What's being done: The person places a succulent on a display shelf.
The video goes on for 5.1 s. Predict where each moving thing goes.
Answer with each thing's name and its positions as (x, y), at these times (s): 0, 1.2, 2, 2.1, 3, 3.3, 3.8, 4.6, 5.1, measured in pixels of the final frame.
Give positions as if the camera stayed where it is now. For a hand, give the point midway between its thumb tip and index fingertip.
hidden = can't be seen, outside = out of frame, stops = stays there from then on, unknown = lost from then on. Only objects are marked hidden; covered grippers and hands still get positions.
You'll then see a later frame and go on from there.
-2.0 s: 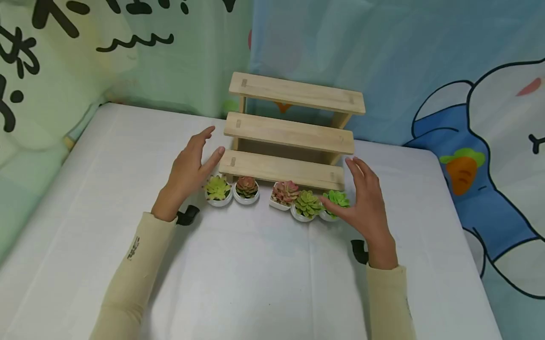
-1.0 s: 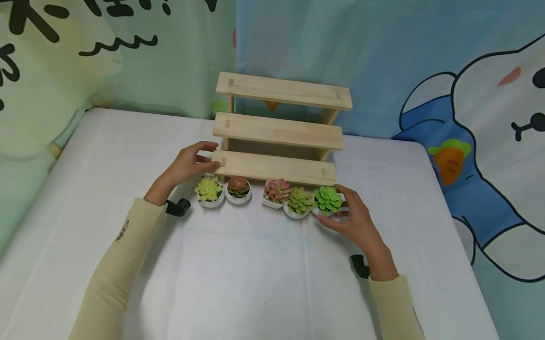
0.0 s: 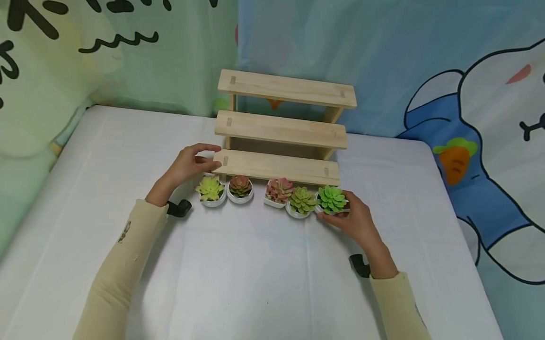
bright green succulent in round white pot: (331, 201) (336, 197) (346, 169) (347, 165) (350, 136) (351, 126) (353, 107) (346, 88) (341, 86)
right hand: (343, 201) (349, 196) (357, 172) (357, 168) (360, 141) (361, 130) (361, 114) (356, 95) (352, 92)

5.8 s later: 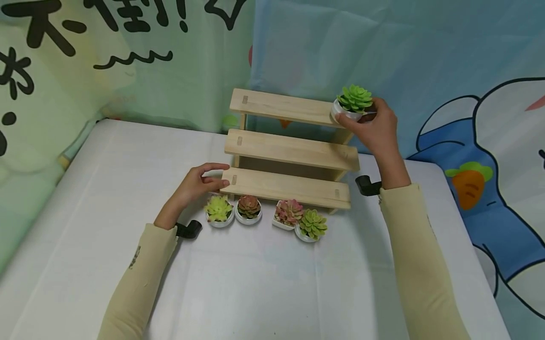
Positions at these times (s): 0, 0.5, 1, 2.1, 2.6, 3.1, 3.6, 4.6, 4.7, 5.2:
olive green succulent in round white pot: (312, 226) (312, 226) (312, 226) (312, 226) (312, 226) (312, 226) (312, 225) (315, 225) (316, 225) (325, 215)
right hand: (364, 112) (365, 116) (370, 139) (354, 186) (343, 203) (329, 219) (327, 222) (329, 222) (331, 221) (339, 213)

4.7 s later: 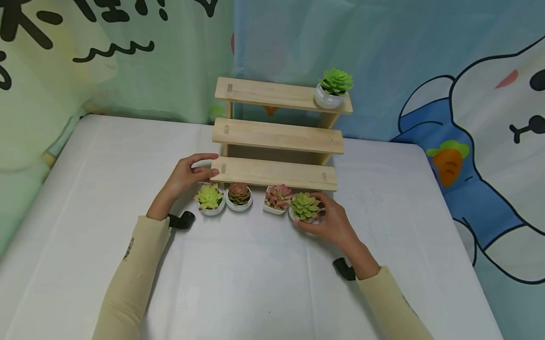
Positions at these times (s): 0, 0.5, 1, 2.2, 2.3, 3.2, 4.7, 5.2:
olive green succulent in round white pot: (305, 209) (312, 198) (318, 173) (306, 124) (305, 121) (294, 93) (285, 83) (282, 82)
right hand: (319, 205) (326, 197) (331, 173) (318, 126) (317, 123) (307, 99) (298, 89) (296, 90)

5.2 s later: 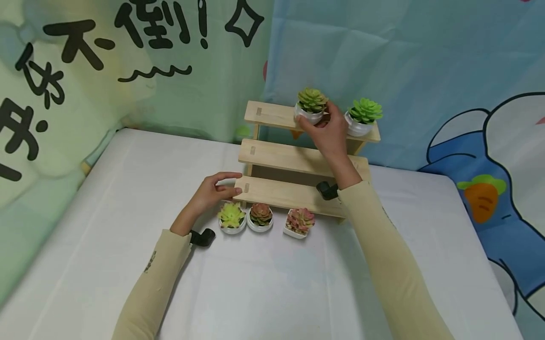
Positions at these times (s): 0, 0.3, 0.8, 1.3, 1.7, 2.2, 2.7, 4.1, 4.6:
pink succulent in square white pot: (300, 223) (300, 223) (300, 223) (300, 223) (300, 223) (300, 223) (300, 222) (297, 201) (292, 158)
right hand: (323, 113) (323, 115) (329, 126) (341, 154) (342, 177) (327, 205) (317, 219) (314, 200) (310, 157)

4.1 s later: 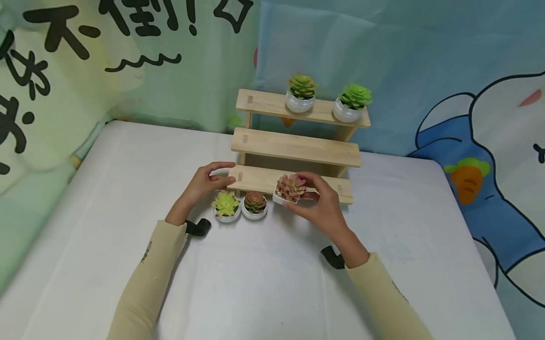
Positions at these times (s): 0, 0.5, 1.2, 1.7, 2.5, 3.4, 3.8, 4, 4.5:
pink succulent in square white pot: (290, 189) (284, 146) (268, 98) (259, 88) (255, 86) stops
right hand: (307, 187) (301, 145) (285, 99) (276, 88) (275, 86) (277, 108) (288, 128) (292, 142) (283, 186)

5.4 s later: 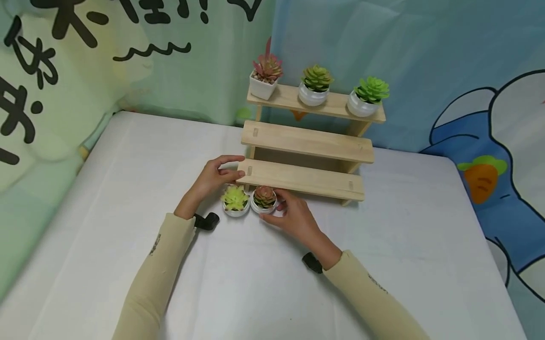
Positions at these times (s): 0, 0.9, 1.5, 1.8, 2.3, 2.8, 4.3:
reddish-brown succulent in round white pot: (264, 199) (265, 203) (290, 188) (312, 169) (325, 144) (322, 134) (318, 133)
right hand: (283, 201) (283, 203) (306, 190) (326, 171) (338, 148) (335, 138) (339, 145)

